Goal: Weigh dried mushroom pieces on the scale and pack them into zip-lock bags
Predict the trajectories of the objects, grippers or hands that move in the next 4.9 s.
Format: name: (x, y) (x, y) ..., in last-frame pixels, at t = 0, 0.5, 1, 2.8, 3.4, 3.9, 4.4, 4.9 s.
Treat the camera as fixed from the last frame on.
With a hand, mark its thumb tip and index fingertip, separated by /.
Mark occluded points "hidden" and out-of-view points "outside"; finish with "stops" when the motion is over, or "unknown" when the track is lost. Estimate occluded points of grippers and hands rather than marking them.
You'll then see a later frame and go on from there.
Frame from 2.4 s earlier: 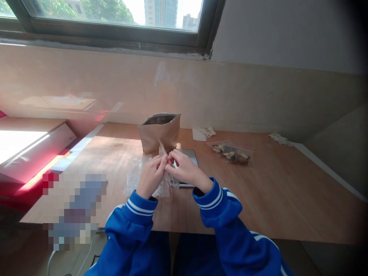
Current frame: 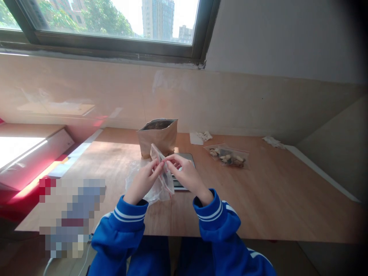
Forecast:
clear zip-lock bag with red seal: (162, 170) (162, 160) (154, 162) hidden (151, 168) (150, 168) (149, 168) (151, 170)
brown paper pouch: (158, 138) (158, 138) (158, 138) (158, 138) (158, 138) (158, 138) (158, 138) (157, 149)
handful of dried mushroom pieces: hidden (165, 157) (152, 163) (151, 167) (151, 168) (160, 158) (152, 103) (151, 126)
left hand: (163, 165)/(161, 172) (144, 160)/(155, 162) (145, 162)/(155, 157) unknown
right hand: (170, 162)/(166, 162) (180, 147)/(177, 148) (159, 164)/(151, 163) (147, 171)/(145, 162) (153, 175)/(145, 162) (157, 161)/(157, 153) (150, 107)/(148, 102) (145, 128)/(148, 126)

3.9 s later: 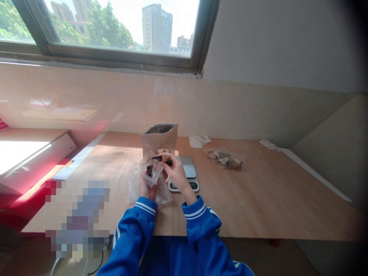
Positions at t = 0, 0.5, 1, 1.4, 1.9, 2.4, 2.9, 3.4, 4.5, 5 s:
brown paper pouch: (160, 141) (160, 141) (160, 151) (158, 146) (158, 147) (158, 148) (158, 149) hidden (159, 141) (159, 141)
handful of dried mushroom pieces: (163, 159) (156, 109) (154, 130) (161, 125) (162, 132) hidden hidden hidden hidden hidden
right hand: (160, 162)/(160, 154) (154, 112)/(152, 108) (149, 132)/(152, 130) (157, 127)/(160, 126) (156, 133)/(161, 136) (143, 131)/(158, 140) (143, 128)/(156, 139) unknown

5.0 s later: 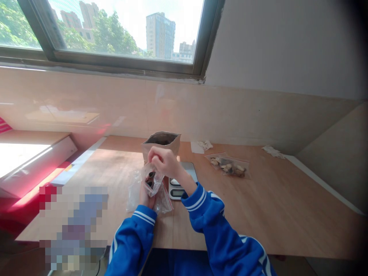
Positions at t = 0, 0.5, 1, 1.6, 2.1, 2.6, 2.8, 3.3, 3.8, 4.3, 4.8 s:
clear zip-lock bag with red seal: (152, 179) (155, 178) (154, 178) (153, 178) (153, 178) (153, 178) (152, 178) (156, 180) (176, 181) (176, 199) (176, 209)
dark dried mushroom pieces: (151, 180) (154, 181) (153, 177) (169, 129) (167, 136) hidden hidden hidden hidden hidden hidden
left hand: (149, 176)/(153, 173) (149, 175)/(155, 171) (150, 176)/(153, 172) (147, 176)/(151, 170) (146, 175)/(151, 170) (146, 175)/(153, 170) (146, 175)/(154, 171) (149, 176)/(156, 172) (149, 173)/(158, 170) (169, 177)/(171, 176) (144, 195)/(144, 192)
right hand: (155, 156)/(150, 162) (154, 186)/(153, 175) (155, 183)/(149, 176) (172, 131)/(167, 124) (166, 141)/(162, 135) (168, 143)/(166, 139) (163, 157)/(162, 148) (162, 160)/(165, 156) (185, 170)/(182, 166) (189, 179)/(181, 181) (190, 178)/(180, 183)

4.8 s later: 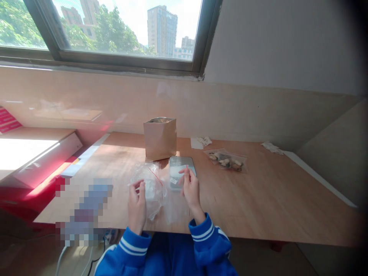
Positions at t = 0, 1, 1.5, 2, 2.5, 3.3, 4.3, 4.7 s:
clear zip-lock bag with red seal: (174, 198) (149, 205) (147, 199) (146, 177) (150, 178) (146, 178) (143, 178) (143, 178)
clear zip-lock bag with red seal: (231, 163) (231, 163) (231, 163) (231, 163) (232, 160) (228, 160) (178, 186) (177, 181)
left hand: (144, 185)/(145, 183) (142, 194)/(135, 187) (139, 179)/(138, 175) (141, 172)/(133, 162) (150, 175)/(148, 163) (155, 179)/(150, 172) (176, 183)/(174, 193) (176, 186)/(176, 194)
right hand: (187, 170)/(178, 175) (158, 179)/(161, 175) (158, 185)/(159, 181) (156, 178)/(164, 168) (218, 166)/(225, 159) (225, 170)/(225, 170) (188, 182)/(190, 190) (177, 189)/(174, 196)

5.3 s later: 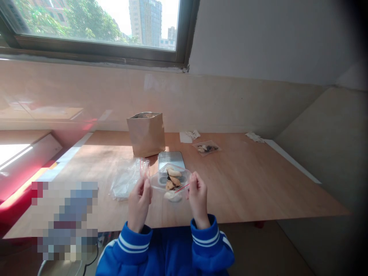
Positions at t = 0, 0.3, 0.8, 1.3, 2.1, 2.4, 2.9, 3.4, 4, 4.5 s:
clear zip-lock bag with red seal: (171, 183) (169, 183) (162, 187) (157, 188) (153, 188) (153, 188) (153, 186) (142, 182) (137, 183) (136, 179)
handful of pale dried mushroom pieces: (173, 179) (169, 179) (159, 182) (155, 181) (155, 190) (154, 190) (154, 185) (152, 184) (174, 147) (145, 112)
left hand: (147, 180)/(147, 194) (150, 182)/(164, 181) (149, 182)/(160, 175) (145, 185)/(150, 175) (141, 184)/(149, 181) (141, 182)/(148, 178) (143, 183)/(149, 177) (135, 175)/(145, 173) (135, 179)/(141, 172) (136, 178)/(142, 173)
right hand: (192, 175)/(192, 186) (191, 180)/(181, 181) (178, 180)/(172, 178) (154, 193)/(159, 173) (155, 196)/(153, 187) (153, 197)/(155, 187) (153, 196)/(154, 180) (151, 194)/(155, 175) (170, 149)/(179, 138) (144, 117)/(145, 105)

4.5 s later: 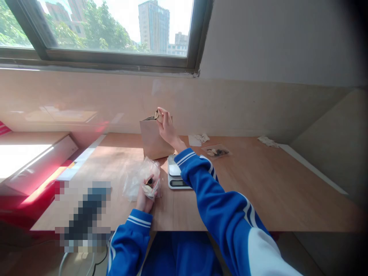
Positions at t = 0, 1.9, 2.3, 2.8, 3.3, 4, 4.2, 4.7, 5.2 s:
dark dried mushroom piece: (150, 182) (151, 181) (152, 180) (150, 174) (161, 107) hidden hidden hidden hidden
pale dried mushroom piece: (148, 190) (149, 189) (150, 189) (151, 189) (151, 188) (151, 188) (151, 188) (151, 185) (156, 107)
right hand: (157, 120)/(158, 109) (157, 134)/(150, 137) (156, 181)/(149, 181) (152, 176)/(149, 176) (164, 111)/(159, 103) (160, 128)/(158, 128) (153, 153)/(145, 158) (149, 192)/(151, 185) (153, 111)/(152, 105)

